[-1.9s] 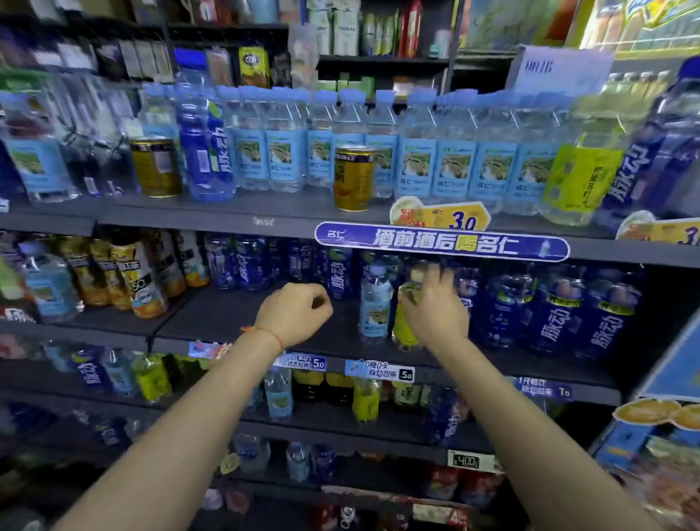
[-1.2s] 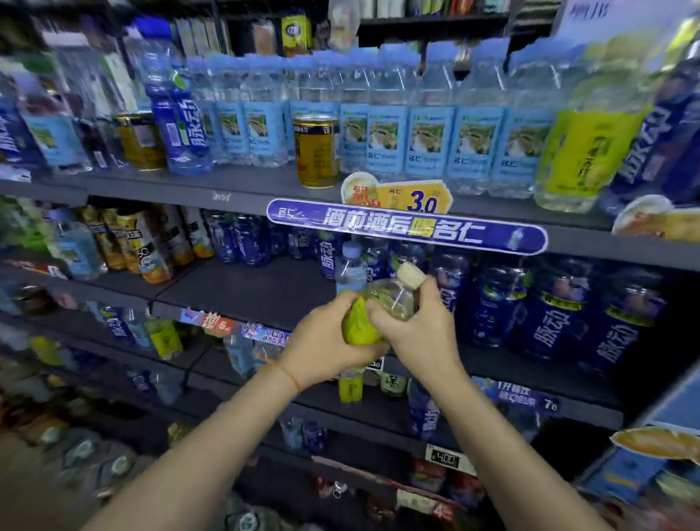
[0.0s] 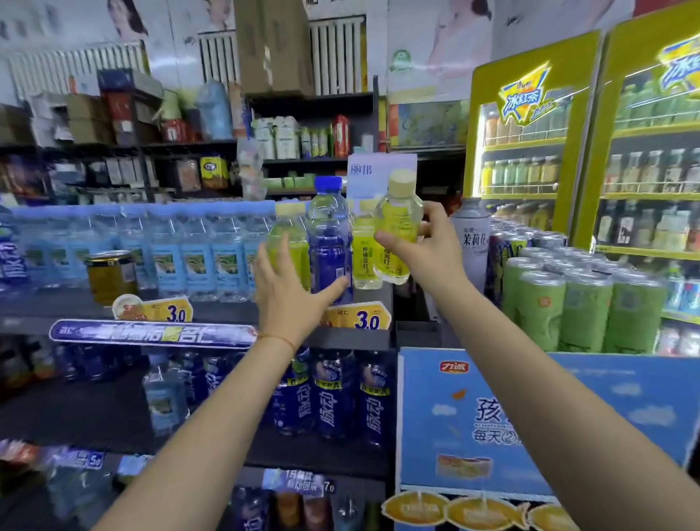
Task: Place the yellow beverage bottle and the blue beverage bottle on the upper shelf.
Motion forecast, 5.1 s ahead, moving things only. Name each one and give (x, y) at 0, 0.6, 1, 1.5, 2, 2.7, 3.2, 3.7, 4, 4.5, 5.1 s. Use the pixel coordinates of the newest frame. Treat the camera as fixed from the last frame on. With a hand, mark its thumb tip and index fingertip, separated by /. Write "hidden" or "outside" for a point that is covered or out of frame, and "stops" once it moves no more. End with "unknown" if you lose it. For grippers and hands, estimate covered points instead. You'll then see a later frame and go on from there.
yellow drink bottle: (397, 228) (365, 252) stops
yellow drink bottle: (289, 243) (289, 243) (289, 243) (289, 243) (289, 243) (293, 226) (329, 239) (332, 253) stops
blue drink bottle: (329, 241) (329, 241) (331, 241) (261, 180) (233, 250) (225, 248) (225, 248) (225, 248) (225, 248) (225, 248) (230, 247)
left hand: (346, 276)/(288, 232) (348, 284)/(291, 236) (329, 279)/(286, 240) (272, 256)/(246, 219) (251, 274)/(217, 252) (284, 271)/(260, 230) (309, 268)/(300, 225) (297, 277)/(300, 229) (297, 283)/(303, 232) (297, 283)/(300, 233) (208, 279)/(208, 259)
right hand: (374, 231)/(403, 208) (353, 260)/(379, 240) (310, 256)/(335, 242) (219, 219)/(254, 195) (291, 233)/(313, 220) (268, 234)/(303, 216) (312, 243)/(333, 209) (309, 259)/(334, 223) (328, 241)/(327, 193) (343, 231)/(334, 195) (210, 275)/(243, 251)

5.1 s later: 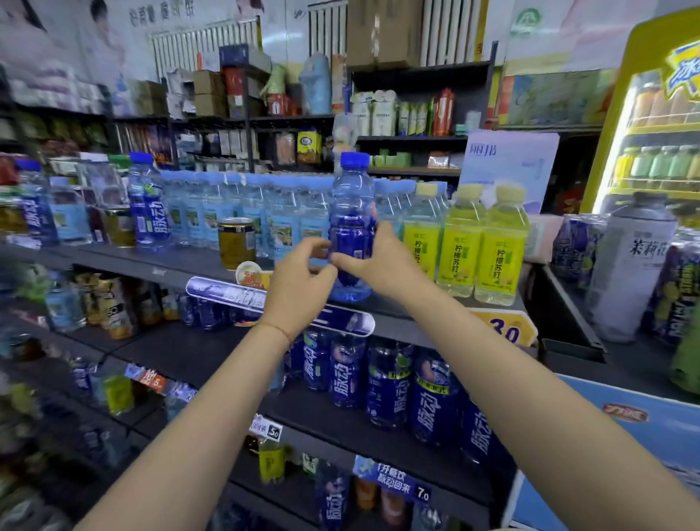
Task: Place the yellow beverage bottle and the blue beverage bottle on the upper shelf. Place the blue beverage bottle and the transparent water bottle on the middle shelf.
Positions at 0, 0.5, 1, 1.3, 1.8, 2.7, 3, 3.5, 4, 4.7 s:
blue drink bottle: (352, 228) (330, 229) (137, 383) (117, 369) (189, 325) (220, 320) (230, 318) hidden hidden hidden
clear water bottle with light blue label: (277, 372) (277, 372) (277, 372) (277, 372) (277, 372) (277, 372) (271, 353) (171, 330) (127, 211) (219, 211)
left hand: (330, 260)/(331, 239) (310, 252)/(303, 243) (133, 406)/(136, 365) (97, 398)/(107, 362) (171, 335)/(179, 321) (200, 334)/(209, 333) (215, 345)/(224, 346) (177, 344)/(175, 325) (128, 216)/(139, 205) (200, 234)/(212, 221)
right hand: (331, 256)/(362, 233) (315, 252)/(349, 229) (119, 425)/(146, 382) (97, 411)/(130, 371) (173, 343)/(201, 329) (213, 325)/(210, 318) (249, 345)/(278, 342) (142, 339)/(171, 327) (112, 246)/(146, 222) (210, 234)/(238, 222)

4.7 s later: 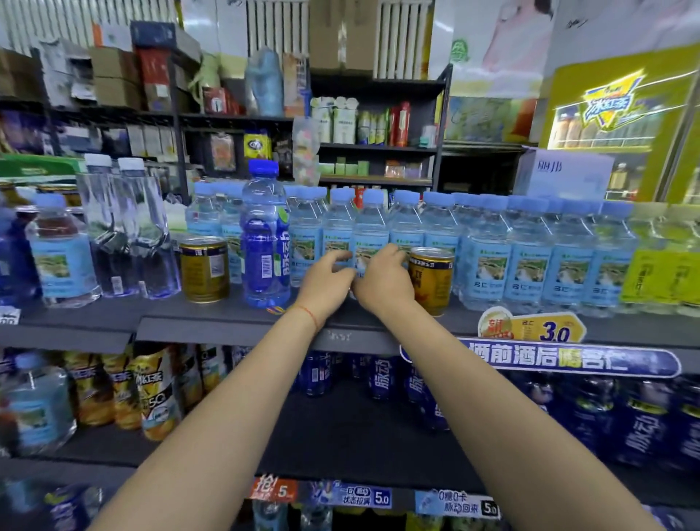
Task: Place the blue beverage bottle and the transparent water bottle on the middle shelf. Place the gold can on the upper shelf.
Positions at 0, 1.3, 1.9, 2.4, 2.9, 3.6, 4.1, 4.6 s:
clear water bottle with light blue label: (370, 239) (426, 228) hidden hidden hidden hidden hidden hidden
gold can: (430, 280) (419, 271) (184, 294) outside outside outside outside outside
left hand: (353, 272)/(353, 252) (440, 295)/(413, 254) (151, 282)/(210, 289) outside outside outside outside outside
right hand: (360, 270)/(392, 252) (415, 248)/(421, 253) (190, 275)/(190, 299) outside outside outside outside outside

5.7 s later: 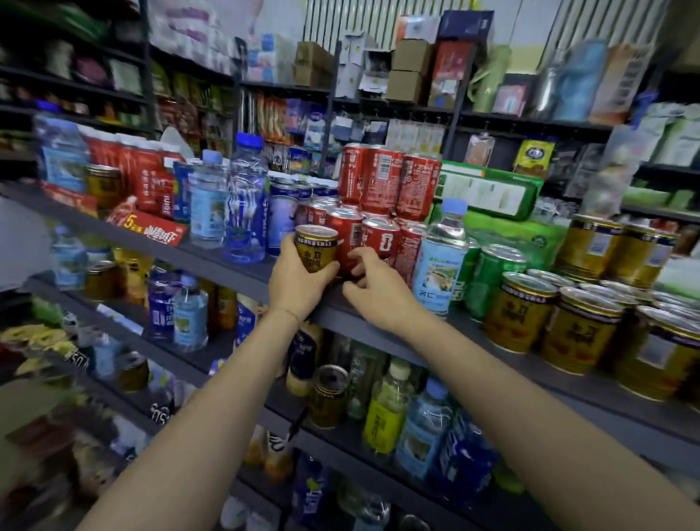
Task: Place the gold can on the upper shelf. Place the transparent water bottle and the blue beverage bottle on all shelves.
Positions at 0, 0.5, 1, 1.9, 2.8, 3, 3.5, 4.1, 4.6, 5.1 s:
gold can: (315, 249) (478, 168) (589, 224) (568, 250) (566, 250) (566, 250) (566, 250) (566, 250) hidden hidden
clear water bottle with light blue label: (441, 261) (441, 261) (441, 261) (441, 261) (438, 261) (438, 269) (511, 322) hidden hidden hidden
left hand: (337, 261)/(302, 237) (480, 200)/(466, 133) (555, 296)/(532, 278) (549, 315)/(540, 262) (447, 289)/(423, 260) (462, 283)/(436, 277) (563, 330)/(525, 321) unknown
right hand: (343, 280)/(347, 250) (442, 189)/(484, 143) (566, 224)/(597, 205) (550, 236)/(596, 223) (445, 273)/(455, 256) (456, 272)/(461, 262) (562, 343)/(558, 336) unknown

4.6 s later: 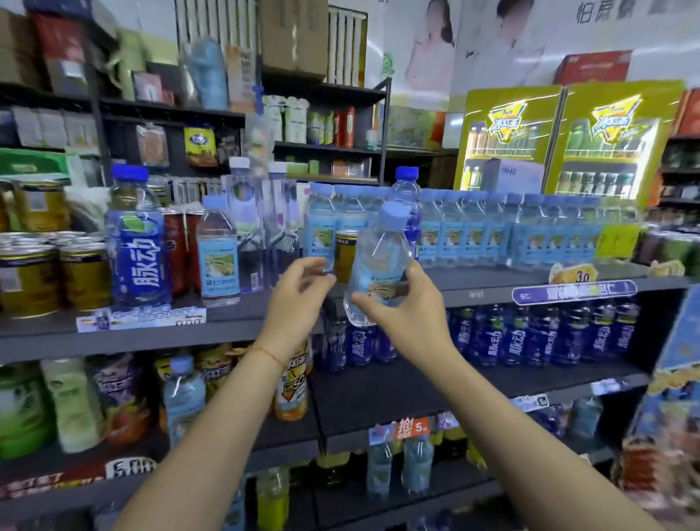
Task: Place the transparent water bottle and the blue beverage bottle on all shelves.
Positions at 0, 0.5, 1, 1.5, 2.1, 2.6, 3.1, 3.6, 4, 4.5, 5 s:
clear water bottle with light blue label: (378, 265) (455, 235) (479, 233) (496, 230) (471, 227) stops
blue drink bottle: (406, 208) (406, 208) (406, 208) (406, 208) (406, 208) (394, 223) (424, 239) (436, 364) (443, 352) (436, 336) (430, 331)
left hand: (331, 272)/(332, 257) (455, 253)/(443, 227) (500, 240)/(479, 222) (509, 240)/(498, 222) (447, 241)/(465, 238) (385, 268)/(398, 271) (426, 247)/(411, 246) (453, 372)/(439, 347) (461, 355)/(421, 335) (446, 337)/(429, 325) (421, 351)/(421, 347)
right hand: (353, 293)/(379, 269) (442, 253)/(456, 245) (486, 243)/(501, 235) (514, 244)/(515, 230) (484, 234)/(476, 226) (388, 242)/(395, 235) (419, 256)/(408, 243) (434, 392)/(420, 357) (435, 371)/(431, 344) (434, 346)/(435, 339) (433, 353)/(426, 351)

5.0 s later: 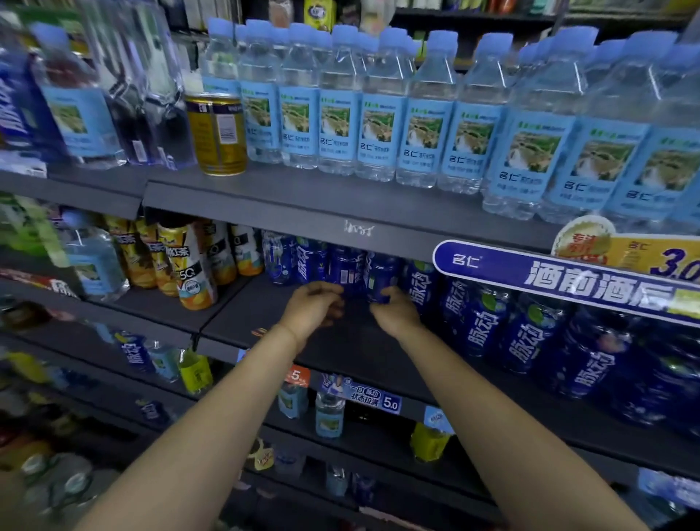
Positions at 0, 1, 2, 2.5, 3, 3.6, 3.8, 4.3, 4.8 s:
gold can: (217, 135) (218, 134) outside outside outside outside outside outside outside
left hand: (333, 296)/(343, 292) (151, 195)/(163, 184) outside outside outside outside outside outside outside
right hand: (372, 307)/(374, 301) (172, 128)/(234, 120) outside outside outside outside outside/(8, 24) outside outside/(26, 78)

